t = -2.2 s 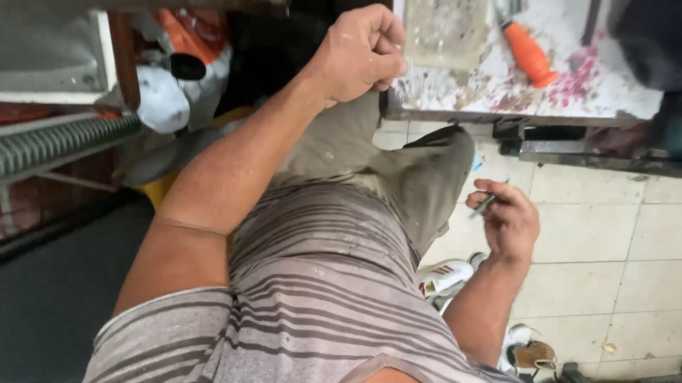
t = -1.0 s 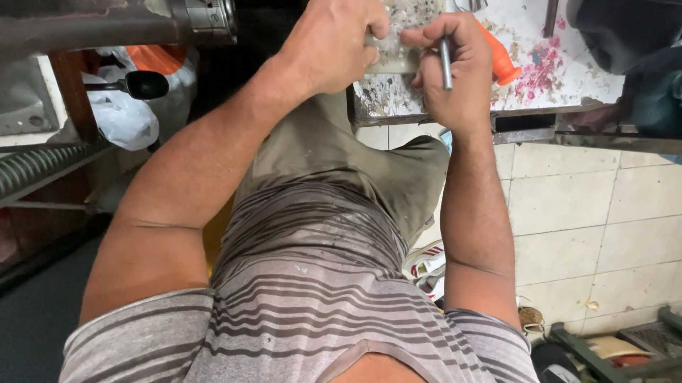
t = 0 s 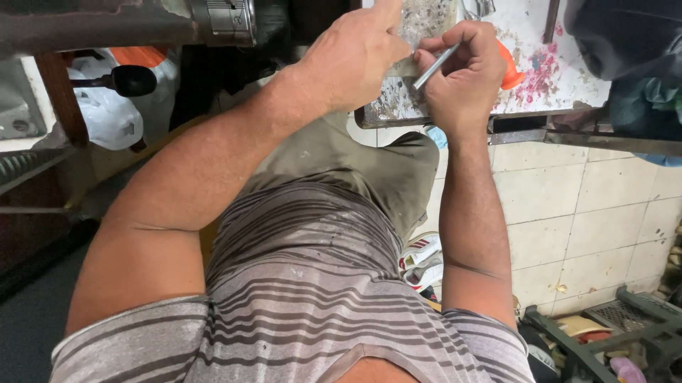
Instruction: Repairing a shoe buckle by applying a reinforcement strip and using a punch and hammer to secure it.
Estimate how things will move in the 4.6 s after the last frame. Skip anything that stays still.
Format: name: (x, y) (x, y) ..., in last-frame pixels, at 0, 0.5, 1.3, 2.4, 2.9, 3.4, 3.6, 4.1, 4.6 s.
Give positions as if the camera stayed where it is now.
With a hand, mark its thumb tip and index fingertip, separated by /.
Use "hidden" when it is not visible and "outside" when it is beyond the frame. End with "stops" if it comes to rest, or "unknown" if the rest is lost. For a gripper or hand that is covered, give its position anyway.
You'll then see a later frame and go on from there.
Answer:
metal hole punch: (436, 66) (488, 43) (471, 33) (452, 11) (441, 1) (426, 6) (421, 8) (428, 14) (439, 22)
purple-handled hammer: hidden hidden hidden hidden hidden hidden (596, 33) (519, 62) (500, 59)
left hand: (377, 62)/(375, 69) (415, 63)/(416, 54) (385, 65)/(391, 64) (460, 17)/(455, 16) (444, 14)/(451, 4) (431, 18)/(436, 7) (423, 17)/(428, 13) (428, 22)/(431, 20) (435, 29)/(413, 37)
right hand: (423, 53)/(445, 43) (457, 41)/(472, 32) (451, 34)/(462, 29) unknown

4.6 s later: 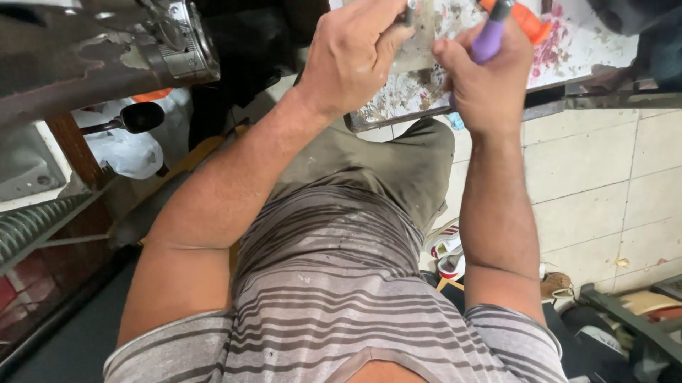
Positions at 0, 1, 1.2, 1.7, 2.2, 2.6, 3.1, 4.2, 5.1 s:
metal hole punch: (408, 14) (403, 5) (398, 4) (403, 3) (422, 15) (427, 15) (426, 11) (427, 22) (420, 27)
purple-handled hammer: (490, 36) (468, 20) (468, 18) (469, 16) (545, 57) (560, 58) (521, 63) (525, 42) (471, 28)
left hand: (405, 23)/(383, 35) (407, 10)/(402, 16) (401, 13)/outside (409, 13)/(406, 5) (420, 28)/outside (424, 24)/outside (430, 26)/outside (420, 17)/(428, 8) (412, 32)/(419, 24)
right hand: (435, 36)/(460, 53) (421, 42)/(457, 30) (419, 42)/(456, 32) (419, 39)/(457, 29) (513, 72)/(525, 67) (545, 82)/(583, 39) (533, 96)/(555, 52) (535, 83)/(544, 46) (445, 53)/(469, 7)

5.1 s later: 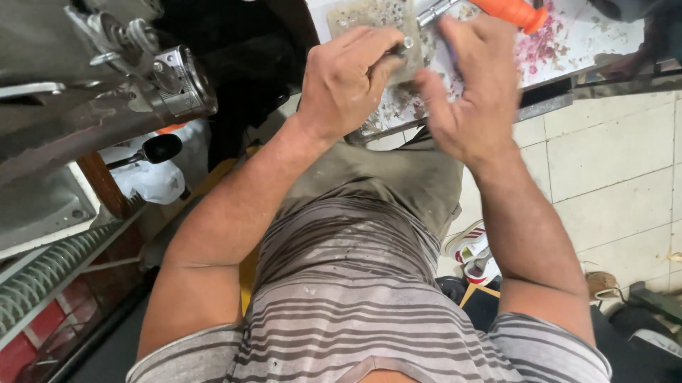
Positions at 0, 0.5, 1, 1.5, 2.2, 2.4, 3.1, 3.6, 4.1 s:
metal hole punch: (402, 47) (475, 13) outside outside outside outside hidden hidden hidden
purple-handled hammer: (449, 43) (483, 61) (483, 61) (483, 61) (483, 61) (483, 61) (483, 61) hidden hidden
left hand: (393, 52)/(397, 46) (367, 54)/outside (375, 61)/(405, 19) outside outside outside outside outside unknown
right hand: (422, 71)/(442, 25) outside/(516, 11) outside outside outside outside outside outside unknown

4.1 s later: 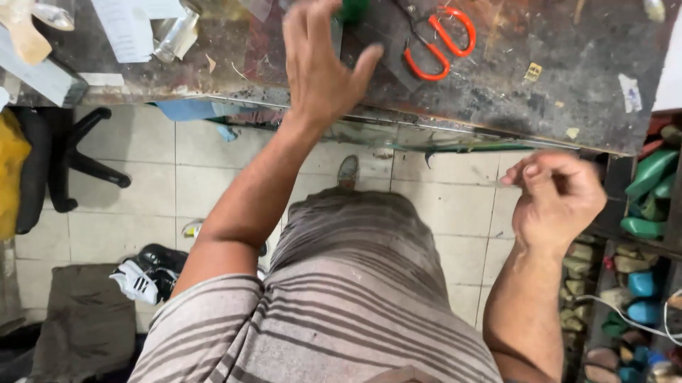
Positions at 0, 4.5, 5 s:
short clear plastic strip: (505, 183) (515, 127) (510, 130)
right hand: (531, 162)/(533, 169) (520, 92)/(523, 93) (519, 91)/(522, 93)

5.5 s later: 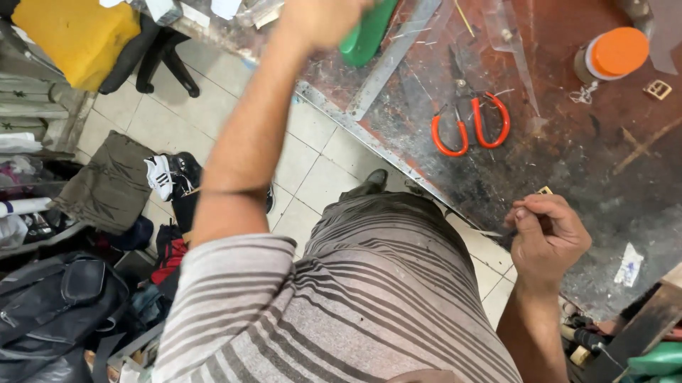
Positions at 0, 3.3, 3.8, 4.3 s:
short clear plastic strip: (497, 236) hidden (514, 211) (512, 219)
green shoe last: (369, 32) hidden hidden outside
right hand: (525, 207)/(527, 208) (540, 188)/(548, 194) (546, 186)/(550, 192) (549, 196)/(549, 198)

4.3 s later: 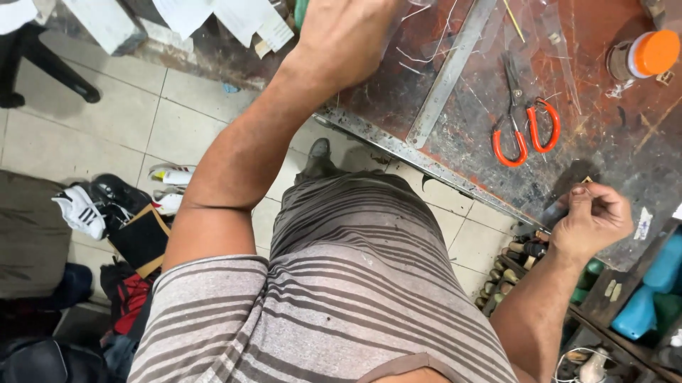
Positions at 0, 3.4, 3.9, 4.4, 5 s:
long clear plastic strip: hidden (379, 163) (238, 235) (93, 229) outside
left hand: (361, 18)/(389, 12) (346, 133)/(353, 130) (213, 238)/(215, 216) (118, 233)/(90, 228) outside

